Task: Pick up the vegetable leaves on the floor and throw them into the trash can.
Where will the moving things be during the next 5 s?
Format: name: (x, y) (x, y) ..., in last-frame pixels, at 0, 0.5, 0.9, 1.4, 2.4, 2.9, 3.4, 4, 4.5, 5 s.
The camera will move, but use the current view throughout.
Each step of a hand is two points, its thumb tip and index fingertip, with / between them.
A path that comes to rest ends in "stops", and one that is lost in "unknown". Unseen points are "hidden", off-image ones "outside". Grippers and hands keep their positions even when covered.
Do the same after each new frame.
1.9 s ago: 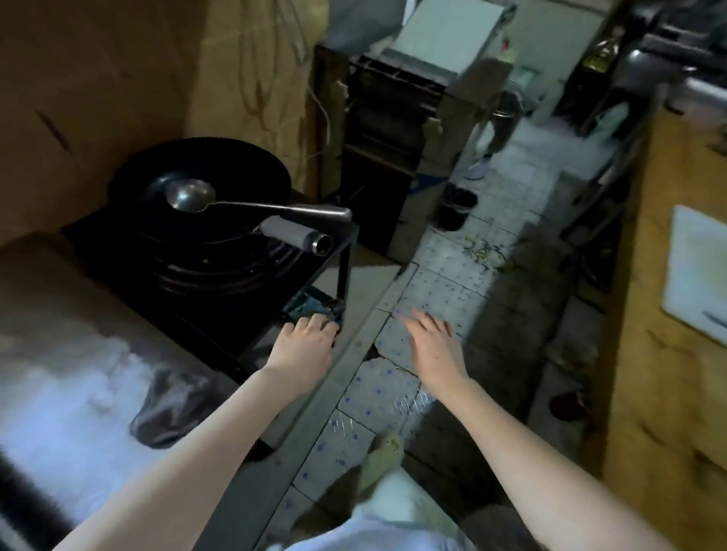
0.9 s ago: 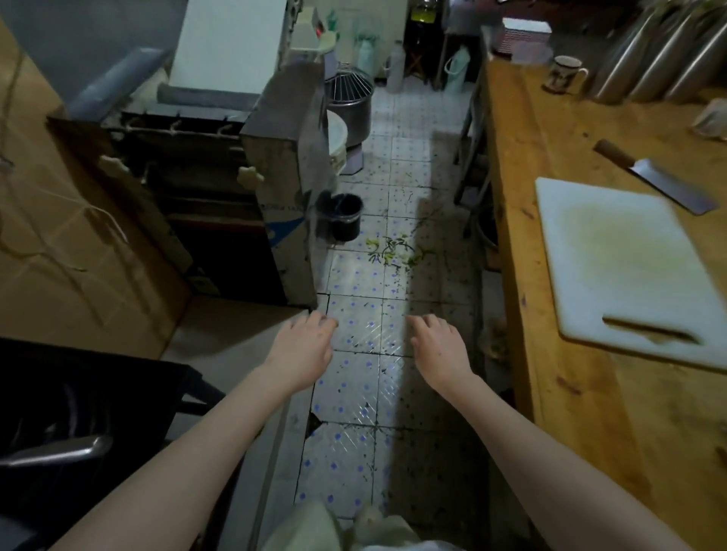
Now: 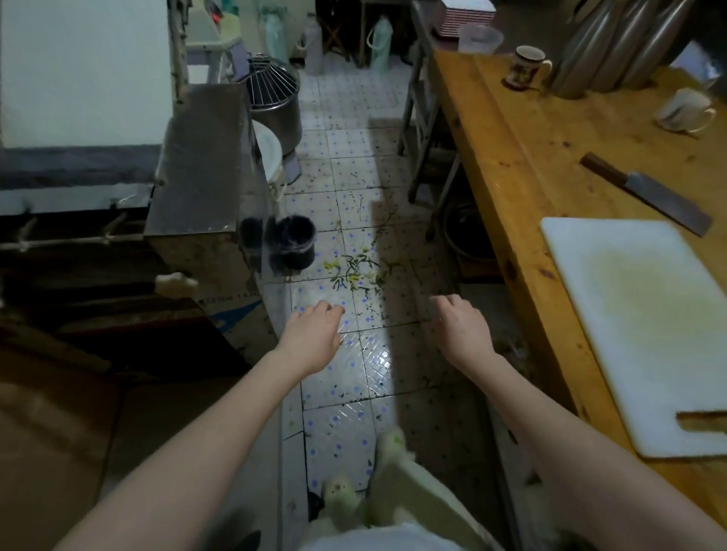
left hand: (336, 327)/(340, 307) (347, 240)/(349, 228) (357, 195)/(358, 186) (340, 169)/(343, 160) (330, 264)/(331, 258) (337, 274)/(331, 259) (339, 274)/(337, 264) (335, 275)/(340, 270) (323, 273)/(326, 271) (315, 279)/(319, 275)
right hand: (442, 324)/(431, 297) (424, 253)/(416, 235) (418, 213)/(411, 199) (396, 187)/(388, 175) (370, 260)/(369, 252) (368, 272)/(363, 263) (365, 273)/(363, 266) (364, 273)/(361, 269) (347, 280)/(347, 277) (333, 283)/(334, 280)

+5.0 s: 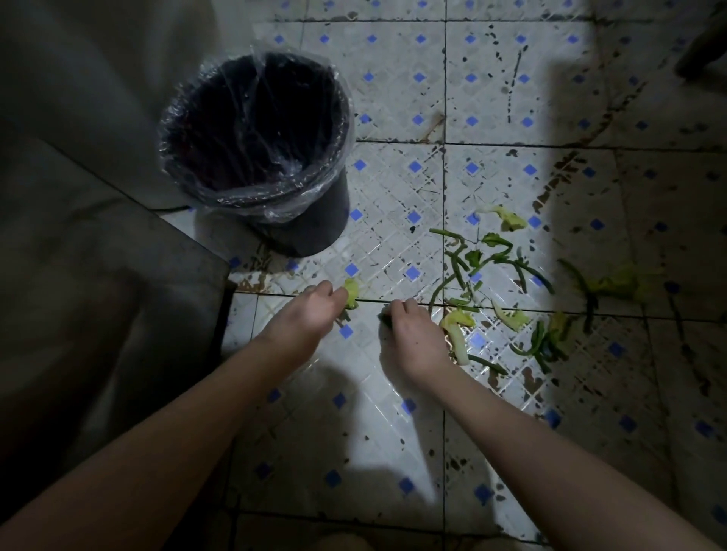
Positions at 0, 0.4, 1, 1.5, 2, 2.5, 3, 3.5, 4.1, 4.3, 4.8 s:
small yellow-green leaf with stem: (351, 293) (352, 288) (310, 113) hidden hidden hidden hidden hidden hidden hidden hidden
bunch of short green stems: (386, 318) (402, 322) (418, 170) (270, 74) hidden hidden hidden hidden hidden hidden hidden
bunch of thin green stalks: (454, 251) (454, 251) (454, 251) (454, 251) (454, 251) (454, 251) (454, 251) (461, 278) (459, 273) stops
ragged light green leaf: (509, 219) (509, 219) (509, 219) (509, 219) (509, 219) (509, 219) (509, 219) (509, 219) (509, 219) (495, 218) (492, 223)
left hand: (325, 313)/(341, 298) (328, 304)/(342, 291) (286, 157)/(305, 132) (215, 176)/(235, 125) (259, 159)/(267, 131) (405, 194)/(420, 172) (453, 247)/(466, 218) (467, 264)/(464, 240) (452, 259)/(457, 255) (448, 263)/(453, 256) (438, 267)/(454, 252)
right hand: (385, 328)/(391, 312) (412, 337)/(405, 317) (451, 178)/(421, 161) (308, 80)/(280, 71) (383, 141)/(354, 122) (567, 198)/(543, 178) (583, 250)/(569, 231) (546, 252)/(528, 232) (490, 265)/(499, 196) (489, 259)/(490, 227) (494, 249)/(490, 218)

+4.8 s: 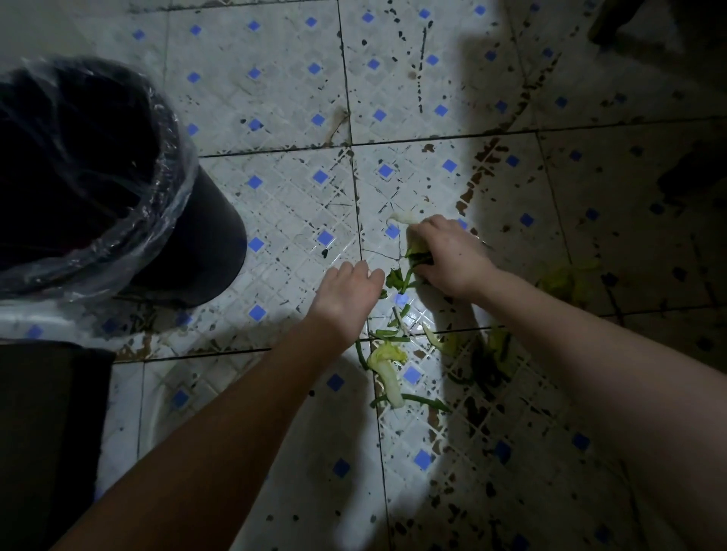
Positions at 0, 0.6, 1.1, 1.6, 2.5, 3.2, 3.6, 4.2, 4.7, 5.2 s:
ragged light green leaf: (413, 234) (414, 248) (421, 233) (335, 194) outside hidden hidden hidden hidden hidden
left hand: (358, 295)/(373, 275) (333, 295)/(361, 277) (313, 276)/(333, 257) (168, 201)/(205, 174) outside (139, 230)/(165, 187) (245, 248)/(276, 199) (277, 247)/(308, 202) (277, 149)/(299, 117) (324, 154)/(332, 137)
right hand: (419, 264)/(411, 228) (422, 264)/(412, 256) (435, 225)/(415, 221) (364, 178)/(338, 170) (67, 162)/(25, 129) (354, 200)/(334, 161) (443, 225)/(424, 189) (462, 226)/(436, 189) (437, 179)/(419, 151) (454, 189)/(442, 173)

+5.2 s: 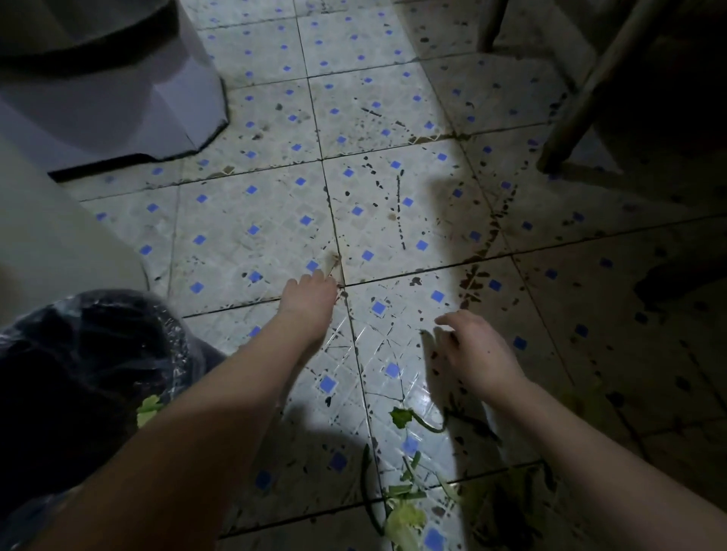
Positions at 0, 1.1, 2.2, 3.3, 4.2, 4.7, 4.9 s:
dark green leaf with curved stems: (418, 421) (418, 421) (452, 425) (468, 449) (468, 461) (486, 466) (482, 476)
long dark green stem: (532, 430) (532, 430) (532, 430) (532, 430) (509, 402) (509, 413) (513, 416)
left hand: (320, 301)/(326, 283) (357, 371)/(367, 336) (406, 426)/(442, 407) (432, 430)/(452, 428) (434, 450)/(461, 443) (462, 453)/(479, 447) (452, 449)/(470, 454)
right hand: (446, 331)/(432, 315) (457, 372)/(446, 366) (526, 387)/(511, 361) (546, 401)/(535, 386) (532, 427)/(515, 406) (542, 435)/(518, 419) (551, 442)/(519, 410)

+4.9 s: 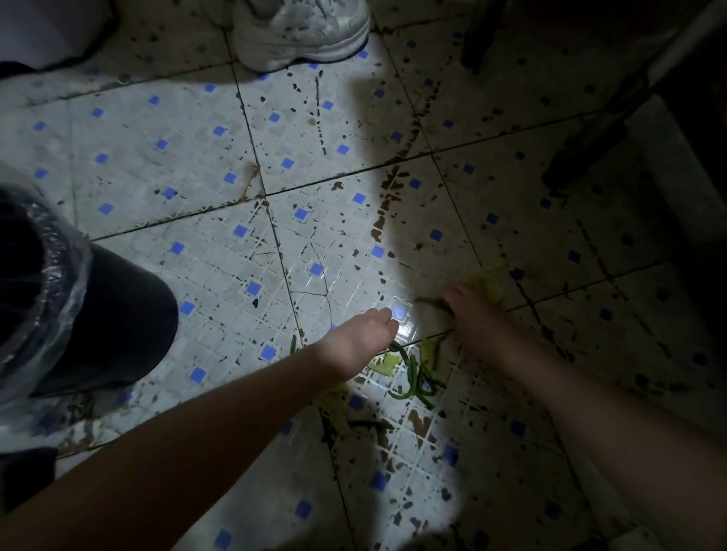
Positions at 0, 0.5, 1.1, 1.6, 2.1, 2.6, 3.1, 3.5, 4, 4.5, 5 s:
dark green leaf with curved stems: (398, 348) (349, 324) (103, 237) hidden hidden hidden hidden hidden hidden hidden hidden
long dark green stem: (433, 302) (430, 282) (225, 204) outside hidden hidden hidden hidden hidden hidden hidden
crumpled yellow-green leaf: (488, 284) (488, 284) (488, 284) (488, 284) (488, 284) (488, 284) (488, 284) (488, 284) (488, 284) (466, 289) (463, 312)
left hand: (368, 327)/(386, 331) (319, 311)/(339, 301) (53, 256)/(54, 218) outside outside (130, 256)/(155, 207) (316, 282)/(331, 245) (371, 312)/(389, 281) (374, 314)/(404, 293) (375, 306)/(395, 289) (360, 316)/(379, 299)
right hand: (458, 315)/(434, 293) (443, 288)/(430, 276) (280, 206)/(251, 198) outside (18, 260)/outside (290, 249)/(256, 231) (487, 281)/(464, 269) (531, 311)/(506, 290) (509, 321)/(475, 273) (480, 302)/(462, 267) (494, 325)/(464, 302)

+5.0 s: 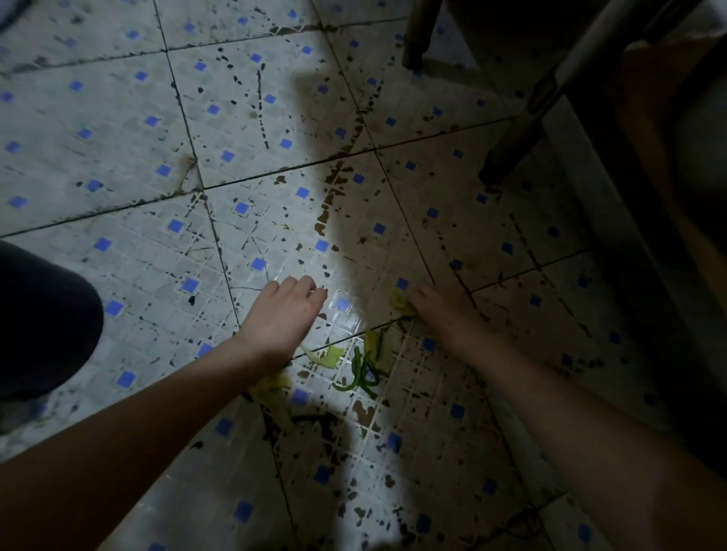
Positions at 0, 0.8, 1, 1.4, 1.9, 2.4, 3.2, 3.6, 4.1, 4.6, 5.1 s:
crumpled yellow-green leaf: (402, 301) (385, 317) (377, 319) (373, 319) (365, 313) (328, 289) (67, 206) outside outside hidden hidden
pale cabbage leaf with white rib: (273, 399) (273, 399) (282, 406) (282, 404) (282, 387) (252, 323) (13, 233) outside outside stops
left hand: (302, 310)/(322, 292) (280, 395)/(284, 334) (282, 405)/(293, 349) (249, 392)/(277, 381) (234, 396)/(272, 358) (200, 335)/(233, 304) outside outside outside outside (122, 310)/(124, 249)
right hand: (434, 314)/(406, 294) (417, 326)/(391, 312) (402, 323)/(385, 315) (399, 323)/(384, 317) (401, 324)/(377, 314) (358, 300)/(341, 287) (115, 206)/(110, 200) outside outside (25, 245)/outside (268, 279)/(224, 241)

